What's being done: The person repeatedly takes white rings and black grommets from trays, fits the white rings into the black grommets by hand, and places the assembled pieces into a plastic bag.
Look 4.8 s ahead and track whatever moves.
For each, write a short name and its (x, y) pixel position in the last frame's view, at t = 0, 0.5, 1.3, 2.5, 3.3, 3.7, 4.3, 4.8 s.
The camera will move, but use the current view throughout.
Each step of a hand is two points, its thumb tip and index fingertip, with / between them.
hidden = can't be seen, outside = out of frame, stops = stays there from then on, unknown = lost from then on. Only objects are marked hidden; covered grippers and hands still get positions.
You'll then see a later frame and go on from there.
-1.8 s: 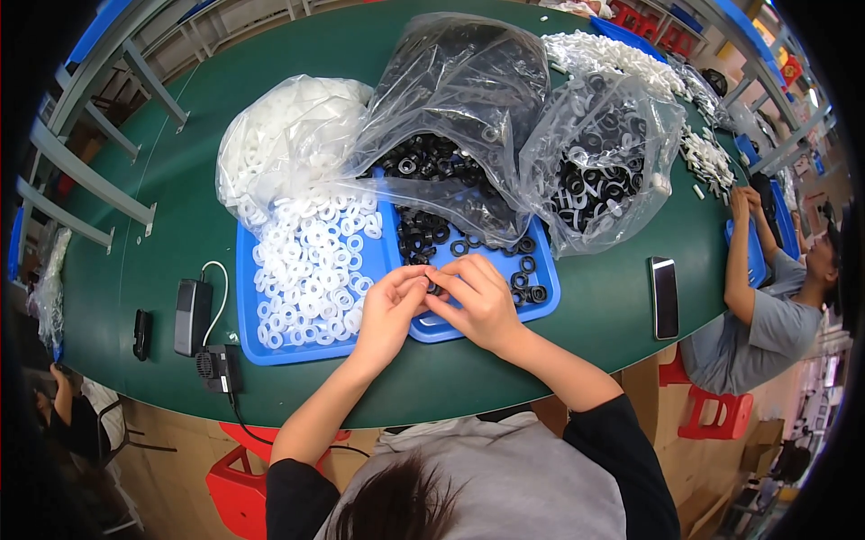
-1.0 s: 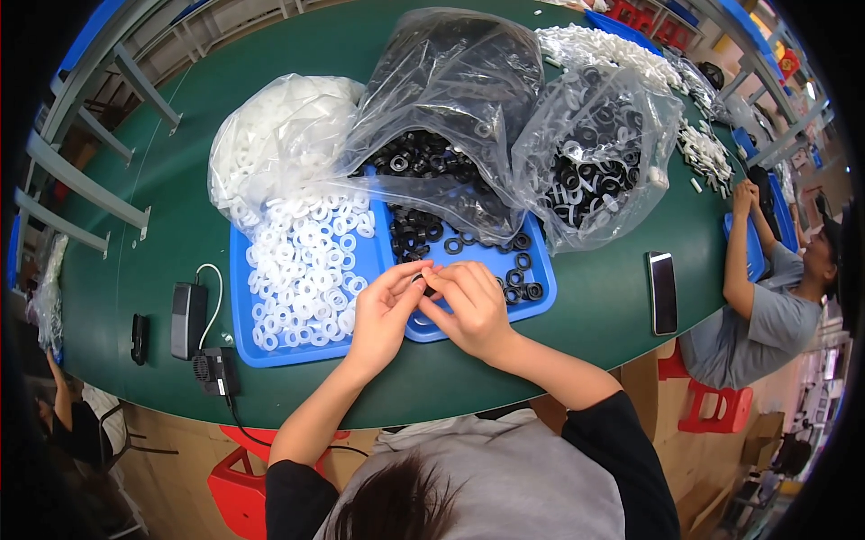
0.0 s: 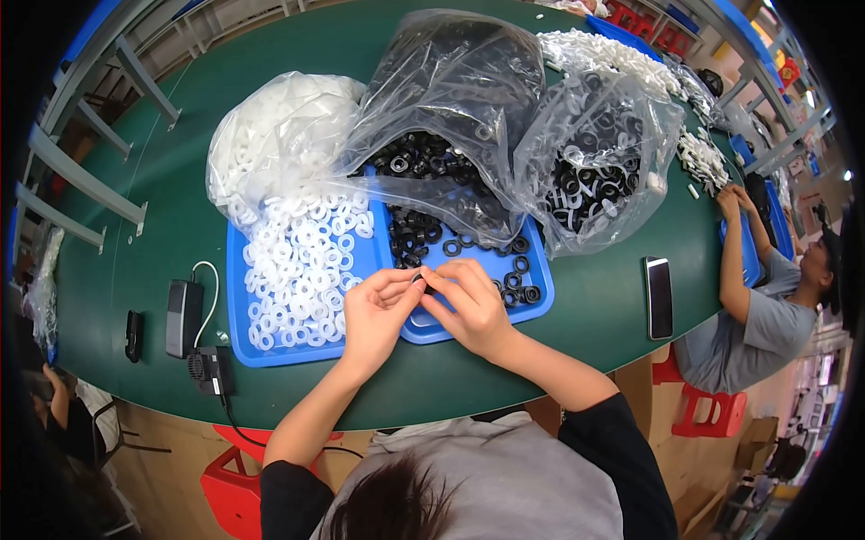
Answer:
black grommet with white ring insert: (420, 277) (494, 229) hidden hidden hidden hidden hidden hidden
white plastic ring: hidden hidden hidden hidden (403, 260) (416, 275) stops
black grommet: hidden hidden hidden hidden (444, 284) (440, 291) (443, 295) (469, 257)
left hand: (419, 288)/(419, 270) (412, 276)/(418, 261) (333, 275)/(332, 259) (357, 272)/(357, 262) (395, 277)/(398, 242) (406, 272)/(406, 249) (411, 277)/(422, 262) (412, 275)/(421, 260)
right hand: (426, 298)/(427, 267) (486, 241)/(498, 217) (445, 321)/(439, 304) (496, 302)/(488, 285) (445, 294)/(449, 272) (444, 295)/(443, 279) (452, 298)/(443, 278) (464, 269)/(462, 239)

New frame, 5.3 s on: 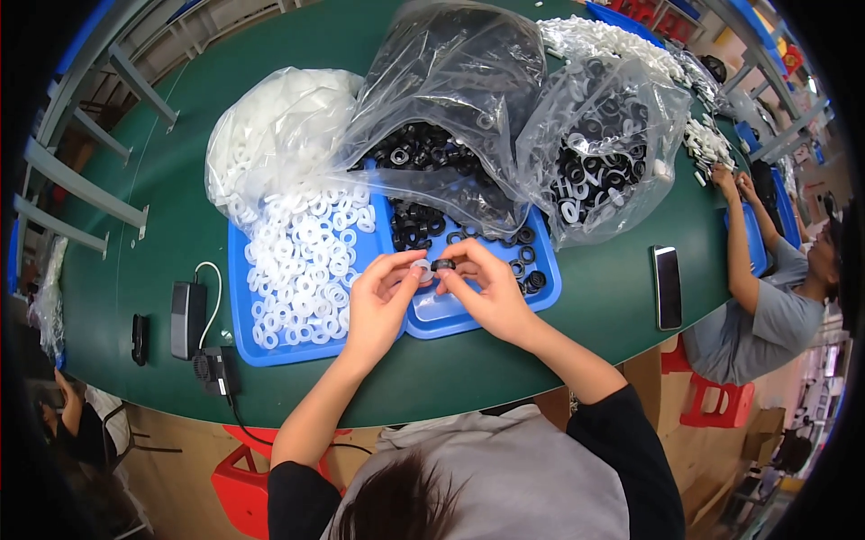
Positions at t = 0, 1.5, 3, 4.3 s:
left hand: (418, 271)/(421, 252) (428, 278)/(427, 258) (432, 290)/(437, 247) (365, 256)/(361, 242)
right hand: (440, 277)/(438, 259) (440, 279)/(447, 288) (444, 288)/(456, 294) (560, 192)/(567, 174)

